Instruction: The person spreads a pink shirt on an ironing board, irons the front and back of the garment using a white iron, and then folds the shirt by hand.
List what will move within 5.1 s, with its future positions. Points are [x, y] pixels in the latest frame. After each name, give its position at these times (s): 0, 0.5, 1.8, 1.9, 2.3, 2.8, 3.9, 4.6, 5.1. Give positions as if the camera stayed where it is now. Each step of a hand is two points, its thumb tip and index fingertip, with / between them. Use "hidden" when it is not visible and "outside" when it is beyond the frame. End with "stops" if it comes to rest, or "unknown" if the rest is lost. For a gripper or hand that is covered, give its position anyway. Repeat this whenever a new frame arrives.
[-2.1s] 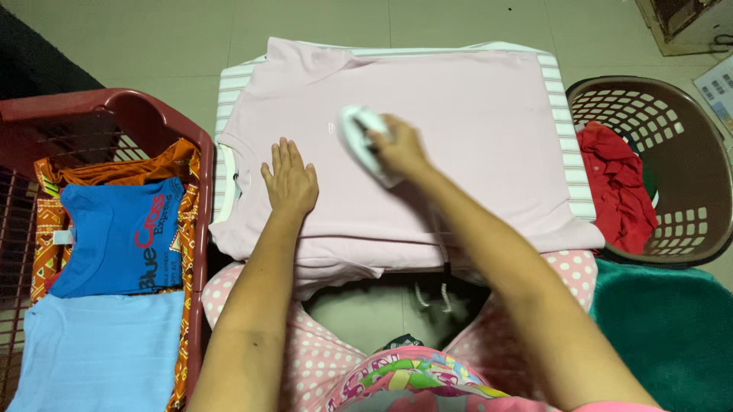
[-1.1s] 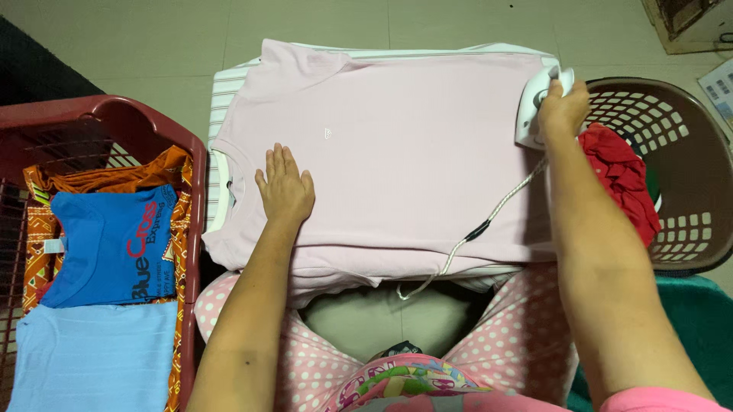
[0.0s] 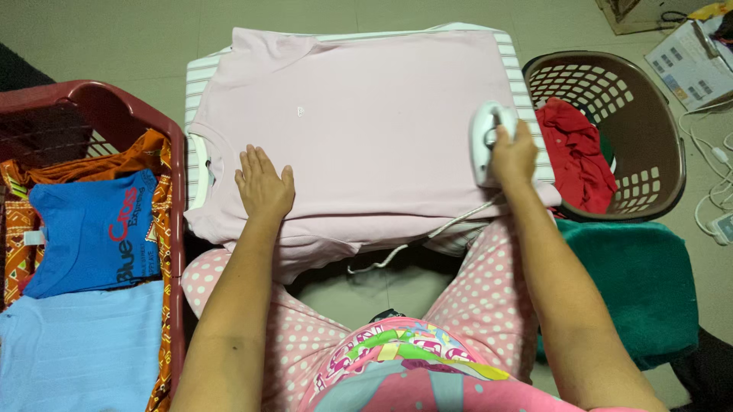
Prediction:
white iron: [490, 143] [528, 143] [633, 262] stops
pink shirt: [364, 137] [364, 137] [364, 137] [364, 137] [359, 125] [354, 126] [359, 120] [350, 107] [348, 116]
left hand: [289, 168]/[256, 149] [310, 166]/[280, 143] [283, 159]/[250, 139] [265, 156]/[230, 138] [224, 133]/[201, 112] [209, 119]/[193, 106] [199, 53]/[191, 36] [224, 137]/[186, 124] [207, 173]/[178, 158]
right hand: [498, 128]/[510, 120] [545, 128]/[551, 120] [579, 132]/[592, 120] [533, 114]/[544, 102] [477, 114]/[505, 102] [480, 103]/[499, 98] [496, 46]/[508, 40] [500, 103]/[519, 107] [514, 137]/[527, 145]

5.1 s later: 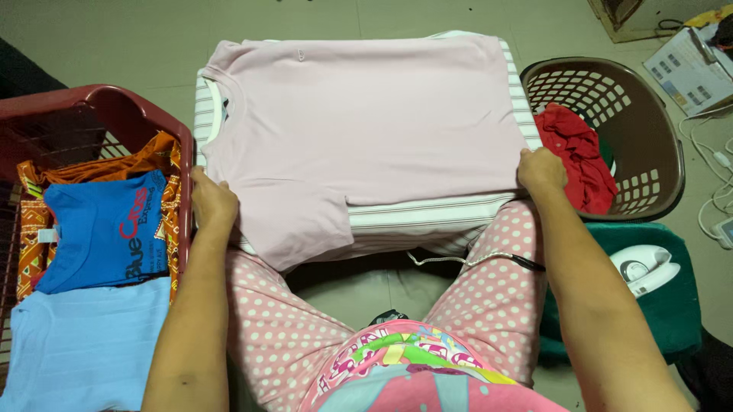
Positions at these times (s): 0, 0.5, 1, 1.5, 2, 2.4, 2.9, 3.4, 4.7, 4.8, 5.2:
white iron: [639, 272] [639, 272] [639, 272] [639, 272] [627, 268] [538, 144] [340, 171] [515, 154] [504, 128] [517, 131] [428, 118]
left hand: [224, 184]/[198, 169] [280, 164]/[272, 138] [336, 174]/[304, 148] [431, 173]/[419, 139] [431, 174]/[416, 140] [321, 170]/[294, 147] [313, 178]/[291, 155] [314, 177]/[292, 153] [308, 173]/[281, 152] [309, 171]/[282, 149] [297, 155]/[270, 135]
right hand: [523, 151]/[535, 159] [467, 140]/[471, 127] [471, 150]/[515, 141] [614, 249]/[686, 245] [637, 260]/[669, 251] [552, 135]/[566, 112] [344, 166]/[340, 150] [531, 143]/[536, 129] [519, 116]/[522, 103] [534, 115]/[540, 103] [441, 104]/[435, 92]

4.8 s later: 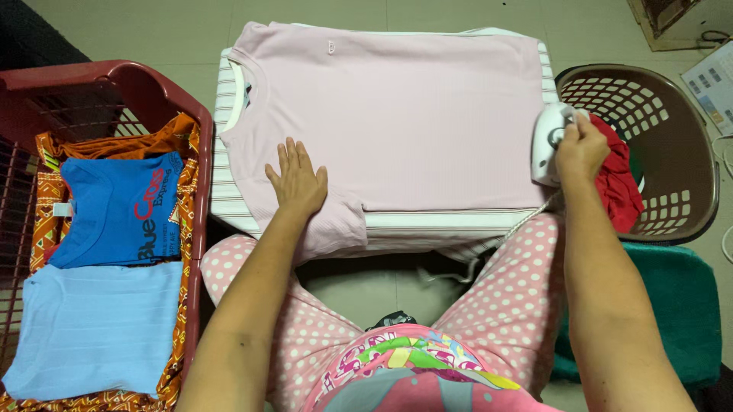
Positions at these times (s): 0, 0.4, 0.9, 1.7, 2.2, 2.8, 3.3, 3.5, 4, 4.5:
white iron: [554, 143] [458, 124] [367, 112] [482, 97] [363, 102] [539, 103] [370, 139] [394, 143] [556, 152] [415, 136]
left hand: [323, 170]/[296, 144] [311, 152]/[284, 128] [311, 151]/[284, 126] [320, 144]/[297, 118] [317, 146]/[295, 119] [318, 146]/[295, 120] [318, 151]/[295, 125] [318, 152]/[294, 126] [318, 156]/[293, 130] [352, 149]/[329, 126]
right hand: [572, 124]/[579, 111] [471, 106]/[465, 92] [369, 105]/[361, 94] [491, 85]/[487, 71] [366, 95]/[357, 83] [558, 88]/[563, 77] [374, 131]/[368, 119] [394, 138]/[388, 123] [574, 135]/[579, 121] [424, 119]/[425, 103]

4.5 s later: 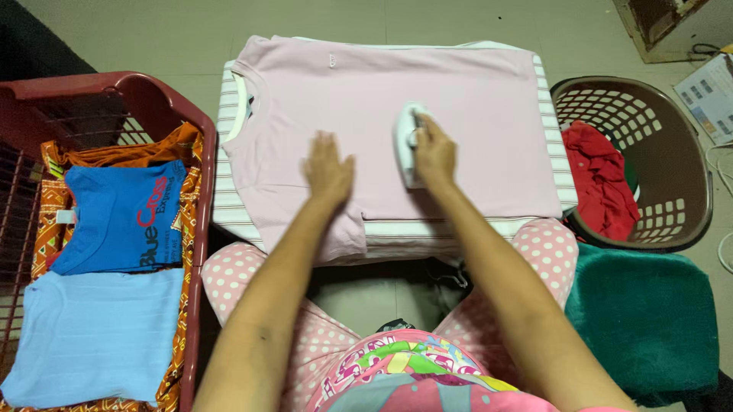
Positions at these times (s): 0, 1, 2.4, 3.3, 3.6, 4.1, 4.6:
white iron: [412, 144] [269, 156] [241, 185] [299, 113] [244, 116] [381, 130] [293, 147]
left hand: [351, 157]/[329, 135] [270, 148]/[243, 135] [239, 174]/[210, 163] [299, 103]/[278, 84] [244, 109]/[217, 97] [395, 131]/[371, 110] [296, 141]/[271, 126]
right hand: [421, 129]/[422, 113] [455, 152]/[468, 133] stops

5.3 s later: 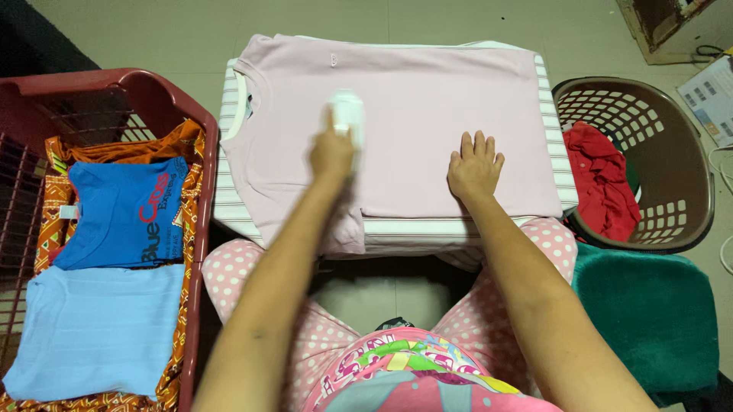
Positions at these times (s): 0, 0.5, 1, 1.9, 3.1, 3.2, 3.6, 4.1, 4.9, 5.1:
white iron: [346, 128] [344, 143] [240, 153] [353, 144] [344, 138] [349, 127] [494, 100] [494, 118] [504, 154] [543, 162]
left hand: [350, 128]/[327, 105] [346, 142]/[325, 122] [243, 141]/[218, 128] [331, 136]/[335, 132] [310, 150]/[289, 128] unknown
right hand: [455, 155]/[468, 134] [454, 157]/[468, 135] [454, 154]/[466, 134] [344, 132]/[356, 128] [342, 128]/[347, 118] [346, 117]/[352, 107] [505, 88]/[509, 84] [505, 105]/[514, 104] [511, 133]/[527, 130] [558, 141]/[563, 146]

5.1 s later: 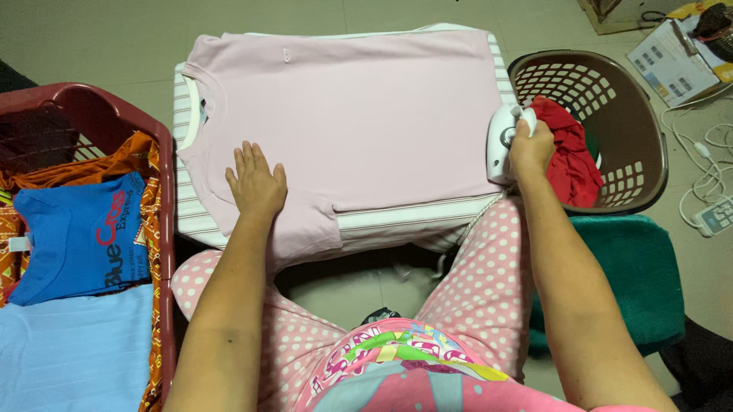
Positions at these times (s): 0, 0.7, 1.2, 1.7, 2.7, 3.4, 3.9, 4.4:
white iron: [507, 143] [668, 190] [630, 273] [627, 260] stops
pink shirt: [346, 126] [346, 126] [346, 126] [346, 126] [342, 132] [346, 127] [351, 145] [351, 151]
left hand: [280, 167]/[253, 146] [325, 155]/[301, 129] [322, 159]/[298, 133] [267, 163]/[237, 142] [224, 131]/[169, 129] [198, 154]/[183, 160] [220, 166]/[188, 152] [244, 132]/[238, 95]
right hand: [522, 121]/[526, 125] [698, 176]/[687, 177] [653, 257]/[645, 257] [637, 125]/[640, 112] [467, 99]/[498, 97] [488, 127]/[497, 123] [505, 135]/[525, 124] [442, 105]/[434, 70]

